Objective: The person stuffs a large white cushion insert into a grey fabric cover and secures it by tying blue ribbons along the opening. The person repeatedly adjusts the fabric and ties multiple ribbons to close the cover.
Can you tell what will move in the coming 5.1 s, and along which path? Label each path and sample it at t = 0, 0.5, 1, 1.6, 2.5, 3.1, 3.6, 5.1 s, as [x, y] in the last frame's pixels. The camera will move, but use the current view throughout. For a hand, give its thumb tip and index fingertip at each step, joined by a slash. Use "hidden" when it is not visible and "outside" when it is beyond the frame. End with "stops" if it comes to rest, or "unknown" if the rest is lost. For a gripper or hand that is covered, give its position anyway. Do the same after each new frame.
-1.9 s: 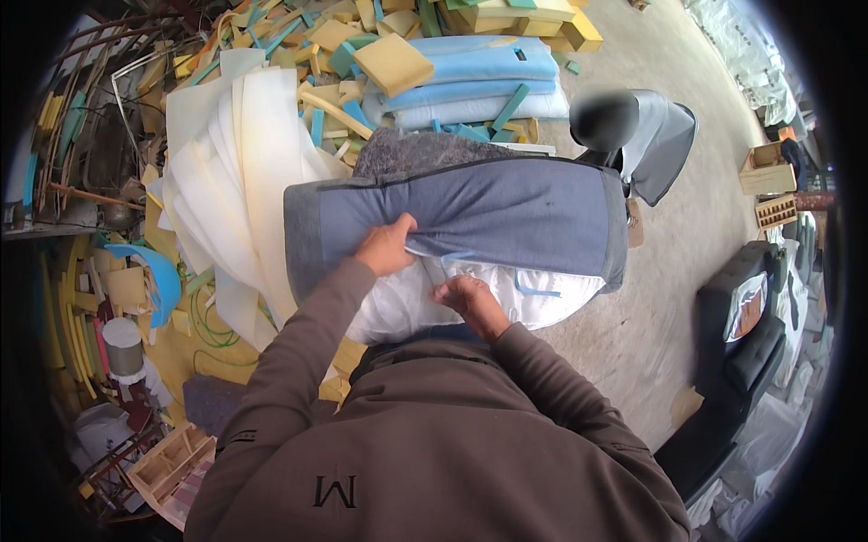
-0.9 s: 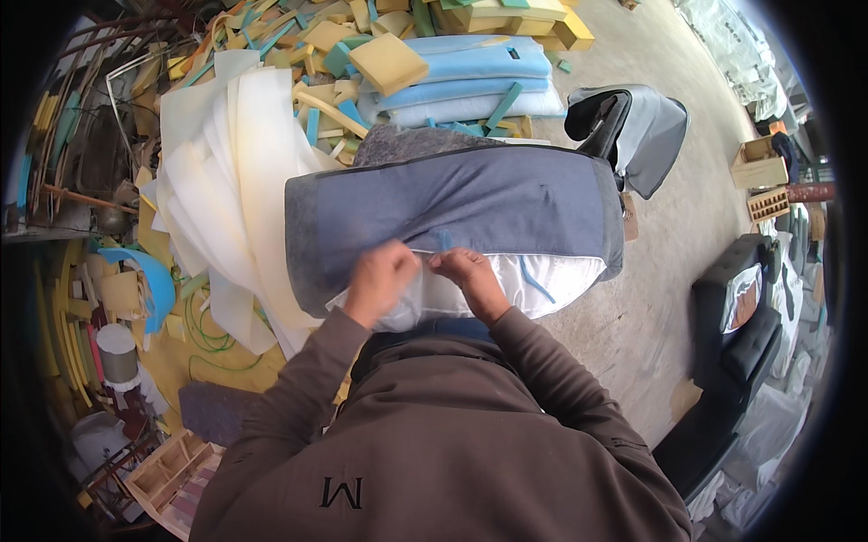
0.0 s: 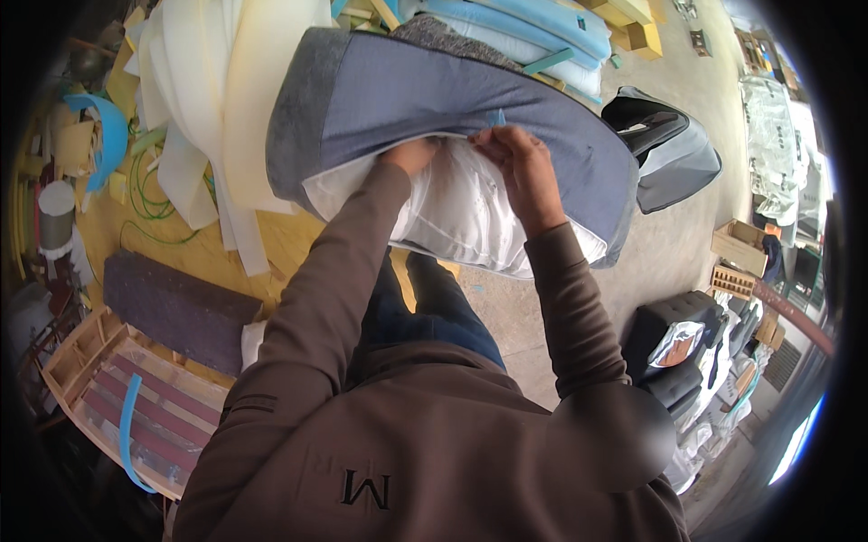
grey fabric cushion cover: [454, 102] [444, 92] [442, 108] [443, 92] [456, 90] [451, 94] [465, 93] [493, 111]
white cushion insert: [454, 206] [461, 212] [451, 224] [455, 221] [461, 212] [457, 216] [461, 225] [479, 200]
blue ribbon: [496, 118] [500, 114] [502, 133] [425, 227] [448, 206] [447, 206] [447, 206] [452, 180]
left hand: [438, 136]/[433, 114] [447, 142]/[440, 123] [438, 154]/[433, 144] [442, 123]/[437, 114] [428, 135]/[424, 144] [425, 144]/[424, 138] [435, 128]/[421, 111] [432, 114]/[431, 96]
right hand: [505, 129]/[488, 135] [497, 121]/[481, 133] [469, 179]/[458, 193] [430, 214]/[435, 211] [446, 132]/[445, 122] [442, 131]/[441, 123] [421, 175]/[442, 133] [485, 236]/[469, 228]

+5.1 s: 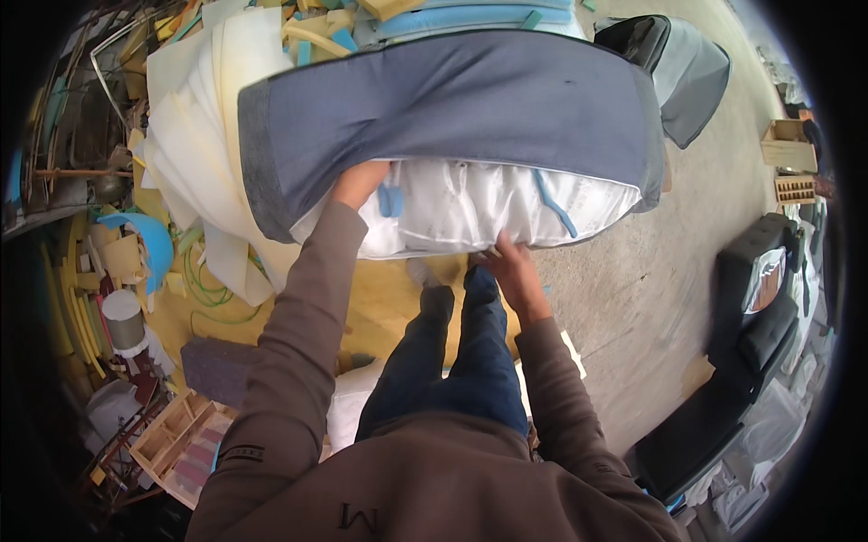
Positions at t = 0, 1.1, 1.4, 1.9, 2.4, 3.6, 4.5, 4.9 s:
grey fabric cushion cover: [454, 106] [454, 96] [452, 92] [446, 85] [437, 98] [418, 92] [401, 91] [394, 102]
blue ribbon: [391, 199] [404, 183] [412, 180] hidden hidden hidden [414, 151] [428, 151]
left hand: [394, 136]/[390, 119] [406, 137]/[418, 139] [408, 133]/[418, 134] [410, 129]/[416, 128] [411, 150]/[421, 137] [410, 140]/[423, 138] [402, 128]/[411, 138] [397, 151]/[392, 136]
right hand: [504, 238]/[489, 234] [615, 306]/[596, 311] [581, 346]/[570, 369] [471, 286]/[461, 260] [452, 237]/[451, 196] [428, 175]/[420, 156] [403, 175]/[414, 179] [437, 121]/[430, 110]

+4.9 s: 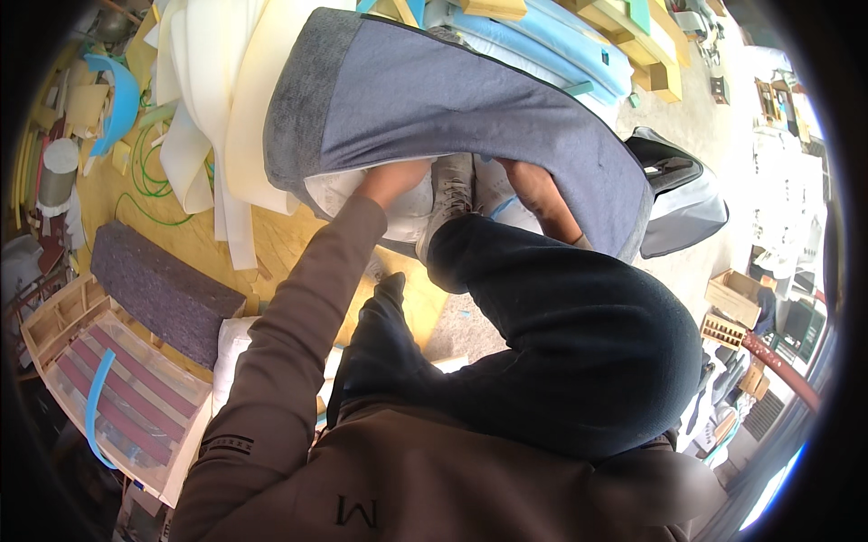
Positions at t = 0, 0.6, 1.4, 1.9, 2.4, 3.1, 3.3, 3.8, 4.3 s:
blue ribbon: [459, 161] [476, 173] [472, 173] [473, 172] [474, 169] [478, 172] [475, 177] hidden hidden
left hand: [434, 146]/[435, 129] [425, 155]/[421, 133] [423, 147]/[418, 132] [420, 143]/[415, 129] [452, 159]/[445, 149] [426, 149]/[422, 136] [422, 130]/[423, 121] [437, 119]/[436, 104] [444, 142]/[441, 133]
right hand: [492, 146]/[490, 132] [476, 143]/[467, 138] [475, 135]/[465, 129] [473, 134]/[466, 125] [466, 141]/[458, 139] [473, 140]/[468, 136] [470, 145]/[467, 139] [468, 196]/[468, 196] [444, 203]/[445, 200]

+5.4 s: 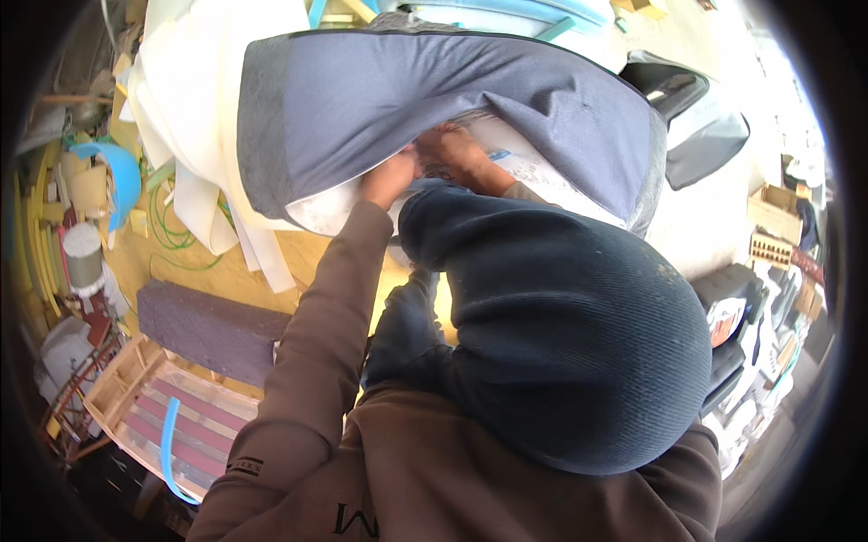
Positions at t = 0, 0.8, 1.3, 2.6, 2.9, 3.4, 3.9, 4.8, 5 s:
grey fabric cushion cover: [448, 75] [471, 72] [467, 71] [459, 75] stops
left hand: [413, 153]/[412, 144] [402, 130]/[398, 125] [398, 125]/[393, 122] [402, 130]/[396, 119] [395, 125]/[391, 122] [405, 121]/[408, 130] [409, 126]/[412, 134] stops
right hand: [417, 135]/[411, 139] [421, 152]/[422, 158] [414, 124]/[420, 118] [426, 125]/[428, 115] [406, 124]/[402, 137] [415, 133]/[417, 135] [418, 139]/[419, 141] [425, 135]/[424, 131] [425, 139]/[423, 131]

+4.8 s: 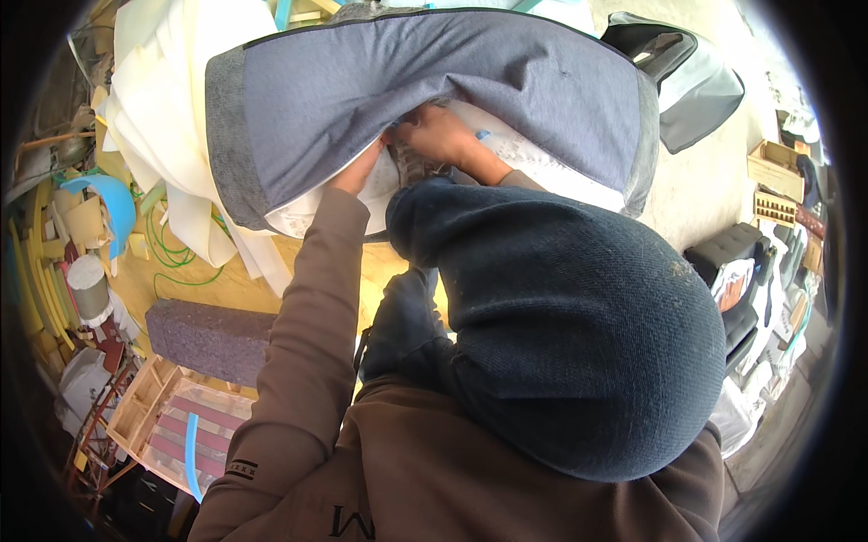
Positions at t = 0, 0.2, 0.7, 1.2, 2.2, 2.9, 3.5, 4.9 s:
grey fabric cushion cover: [429, 60] [432, 59] [431, 57] [412, 80] [365, 80] [356, 77] [361, 82] [369, 86]
left hand: [384, 118]/[387, 125] [383, 118]/[387, 128] [387, 120]/[386, 129] [387, 129]/[385, 135] [414, 130]/[416, 145] [399, 139]/[396, 139] [404, 138]/[394, 128] [404, 136]/[403, 135]
right hand: [399, 125]/[399, 120] [401, 128]/[399, 120] [394, 132]/[397, 133] [399, 116]/[379, 100] [385, 109]/[381, 86] [383, 112]/[381, 91] [388, 115]/[389, 98] [403, 111]/[399, 103]

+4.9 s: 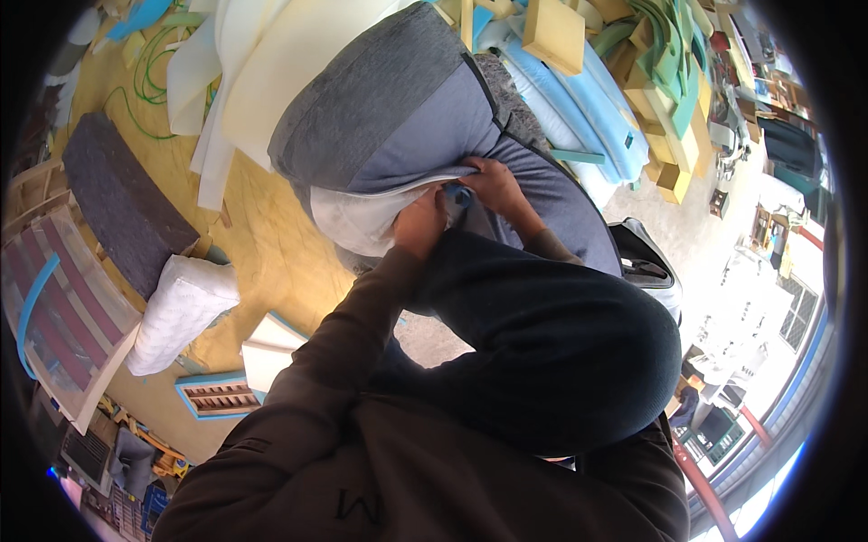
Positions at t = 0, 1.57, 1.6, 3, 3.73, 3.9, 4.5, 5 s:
blue ribbon: [458, 194] [455, 198] [455, 197] [441, 191] [444, 191] [445, 191] hidden hidden

